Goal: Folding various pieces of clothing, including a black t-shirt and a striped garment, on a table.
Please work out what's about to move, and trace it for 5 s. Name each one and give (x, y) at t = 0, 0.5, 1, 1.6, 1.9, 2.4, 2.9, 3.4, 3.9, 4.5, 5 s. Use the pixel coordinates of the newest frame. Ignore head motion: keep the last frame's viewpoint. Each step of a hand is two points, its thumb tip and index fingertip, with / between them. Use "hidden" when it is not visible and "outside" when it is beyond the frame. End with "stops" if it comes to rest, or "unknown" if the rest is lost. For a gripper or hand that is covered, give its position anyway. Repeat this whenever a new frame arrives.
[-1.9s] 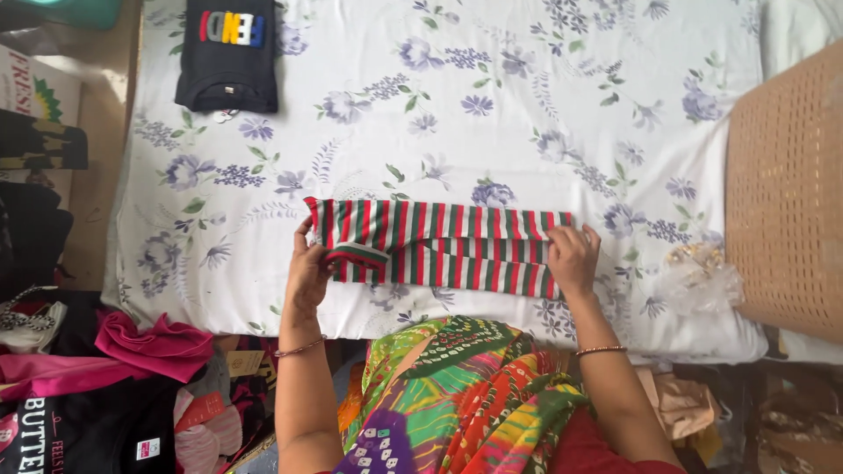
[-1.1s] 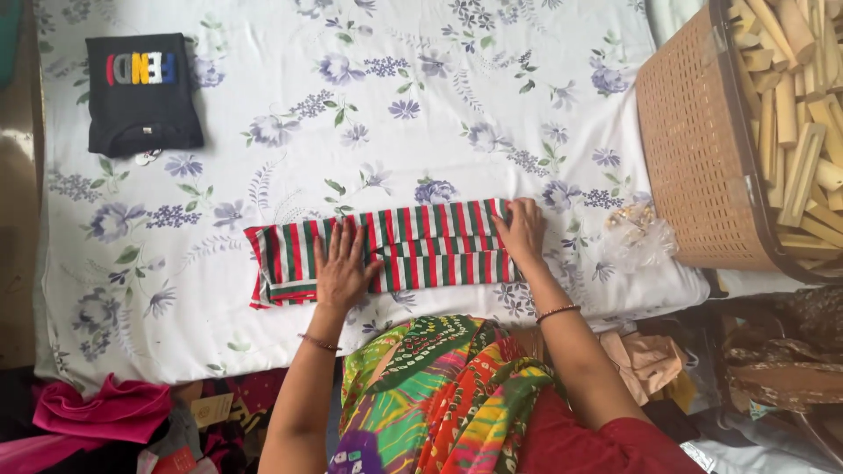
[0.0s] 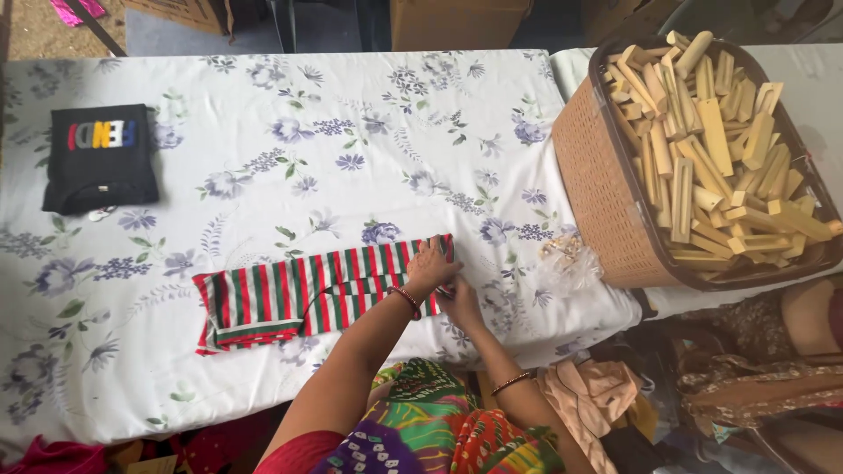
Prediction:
red, green and white striped shirt: (329, 291) (322, 291) (286, 301) (285, 292) (370, 298) (372, 291) (356, 300) (319, 267) (322, 264) (128, 211) (102, 116)
left hand: (460, 266)/(437, 236) (305, 265)/(300, 252) (254, 299)/(232, 293) (332, 281)/(326, 255) (326, 288)/(320, 262) (336, 305)/(305, 274) (331, 337)/(287, 308) (236, 267)/(202, 271) (343, 299)/(293, 274) (94, 204)/(102, 189) (95, 154)/(91, 139)
right hand: (432, 291)/(442, 275) (313, 322)/(320, 301) (248, 345)/(260, 309) (371, 300)/(373, 268) (449, 296)/(485, 286) (413, 275)/(431, 250) (368, 262)/(368, 229) (359, 261)/(372, 251) (354, 261)/(360, 219) (187, 180)/(184, 167) (146, 143)/(150, 122)

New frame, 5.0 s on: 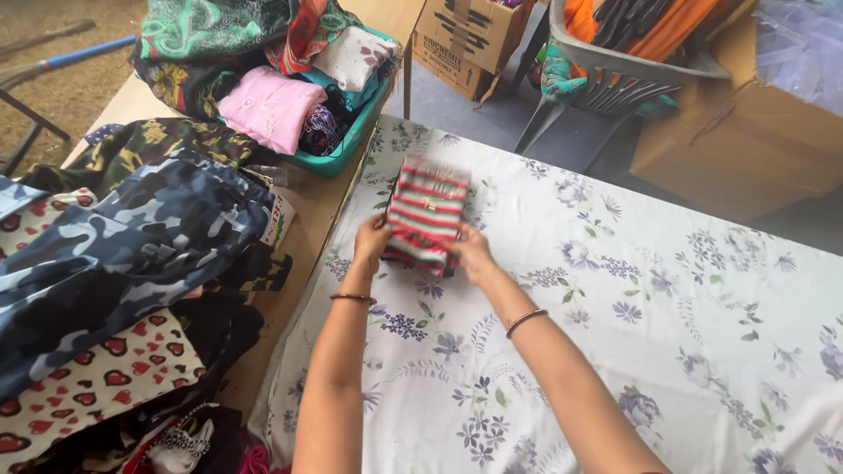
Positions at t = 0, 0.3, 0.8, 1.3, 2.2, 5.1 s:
red, green and white striped shirt: (427, 215) (427, 224) (406, 233) stops
left hand: (391, 231)/(390, 213) (383, 247)/(370, 231) (215, 447)/(166, 452) outside outside unknown
right hand: (441, 243)/(448, 222) (450, 254)/(457, 239) (472, 413)/(473, 409) (478, 447)/(475, 426) outside outside

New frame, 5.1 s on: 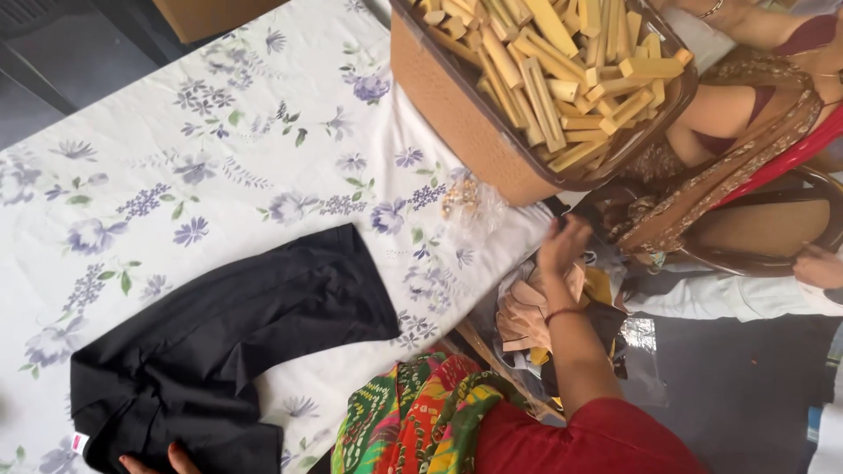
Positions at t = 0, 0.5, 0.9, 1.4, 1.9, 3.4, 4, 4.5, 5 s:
black butterflies t-shirt: hidden (250, 338) (236, 339) (245, 342) (202, 345) (253, 339) (248, 354) (254, 356) (250, 364)
right hand: (549, 223)/(566, 217) (366, 270)/(369, 264) (358, 250)/(356, 225) (348, 219)/(349, 215) (277, 234)/(272, 199) (423, 295)/(429, 273) (407, 438)/(394, 431) (399, 323)/(395, 316) (292, 283)/(303, 261)

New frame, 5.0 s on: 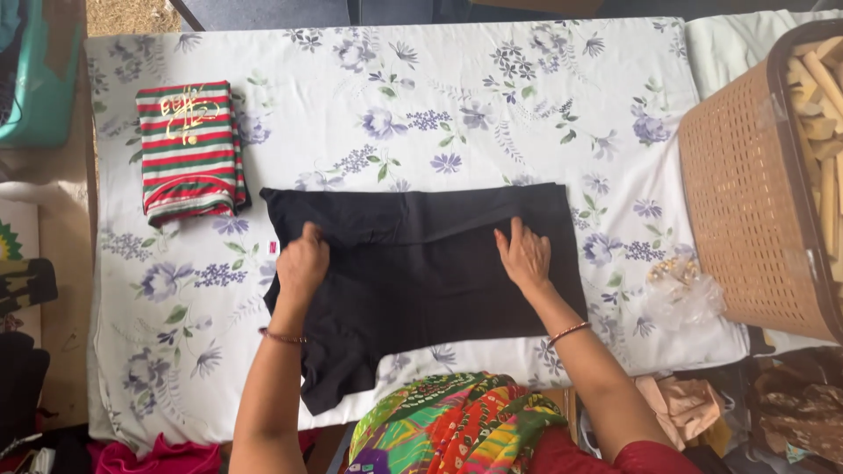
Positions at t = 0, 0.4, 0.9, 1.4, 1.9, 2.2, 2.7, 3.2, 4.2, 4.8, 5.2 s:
black butterflies t-shirt: (421, 274) (412, 237) (415, 240) (427, 240) (429, 229) (419, 226) (427, 247) (423, 255) (423, 255) (423, 255) (429, 241)
left hand: (321, 240)/(316, 232) (320, 146)/(302, 135) (335, 183)/(305, 155) (369, 252)/(346, 221) (307, 298)/(261, 284) (299, 322)/(270, 298) (302, 337)/(301, 321) (345, 277)/(319, 250) (343, 246)/(313, 219) (378, 232)/(362, 198) (333, 143)/(307, 114)
right hand: (496, 234)/(513, 222) (490, 163)/(513, 141) (490, 185)/(507, 158) (472, 256)/(490, 223) (550, 267)/(586, 261) (556, 273)/(579, 262) (572, 276)/(600, 266) (496, 258)/(521, 233) (434, 267)/(434, 232) (470, 205)/(475, 181) (553, 144)/(559, 125)

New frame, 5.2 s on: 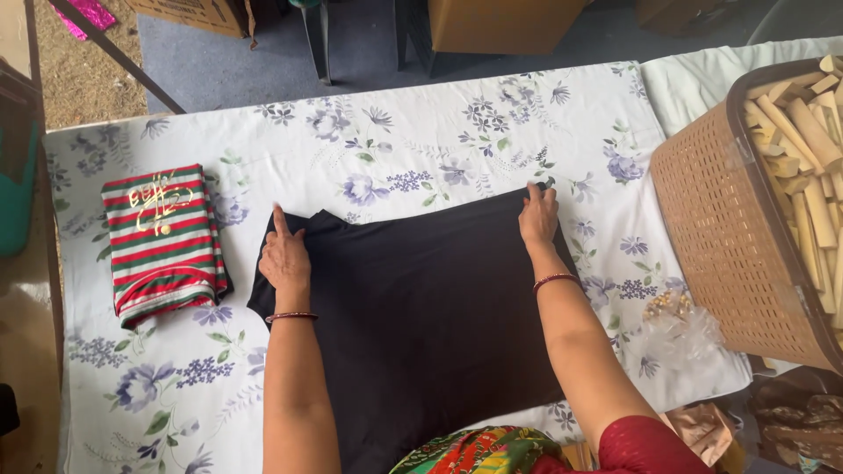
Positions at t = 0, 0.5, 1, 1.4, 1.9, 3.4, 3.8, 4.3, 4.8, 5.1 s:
black butterflies t-shirt: (415, 329) (416, 349) (418, 357) (422, 353) (413, 333) (424, 328) (424, 328) (424, 328) (427, 330) (425, 323)
left hand: (303, 232)/(272, 207) (288, 311)/(282, 307) (285, 371)/(278, 368) (327, 313)/(309, 292) (331, 304)/(292, 278) (290, 286)/(275, 276) (271, 331)/(233, 312) (331, 394)/(297, 371) (331, 460)/(280, 459) (329, 433)/(319, 429)
right hand: (526, 201)/(529, 183) (548, 242)/(552, 235) (553, 275)/(558, 271) (426, 312)/(432, 279) (543, 240)/(557, 232) (490, 240)/(502, 213) (515, 253)/(541, 227) (491, 338)/(512, 304) (523, 393)/(522, 367) (575, 352)/(567, 339)

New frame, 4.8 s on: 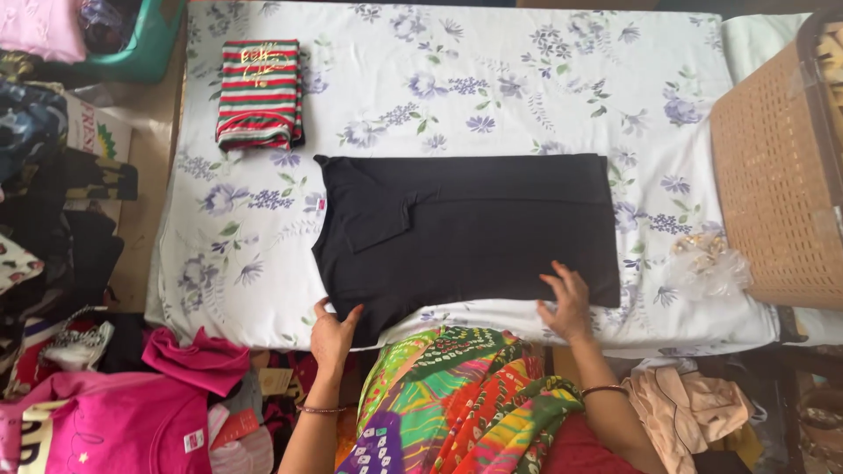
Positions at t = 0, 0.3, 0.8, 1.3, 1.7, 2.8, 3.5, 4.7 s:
black butterflies t-shirt: (464, 234) (463, 231) (459, 202) (455, 206) (455, 206) (455, 206) (455, 206) (424, 221)
left hand: (361, 307)/(320, 298) (362, 292)/(354, 297) (334, 183)/(346, 188) (377, 204)/(356, 176) (332, 223)/(298, 209) (316, 229)/(311, 209) (395, 207)/(376, 179) (468, 223)/(438, 193)
right hand: (541, 300)/(545, 276) (600, 278)/(595, 265) (592, 206)/(596, 195) (481, 220)/(497, 189) (594, 220)/(624, 216) (590, 214)/(607, 205) (572, 209)/(605, 193) (517, 211)/(530, 198)

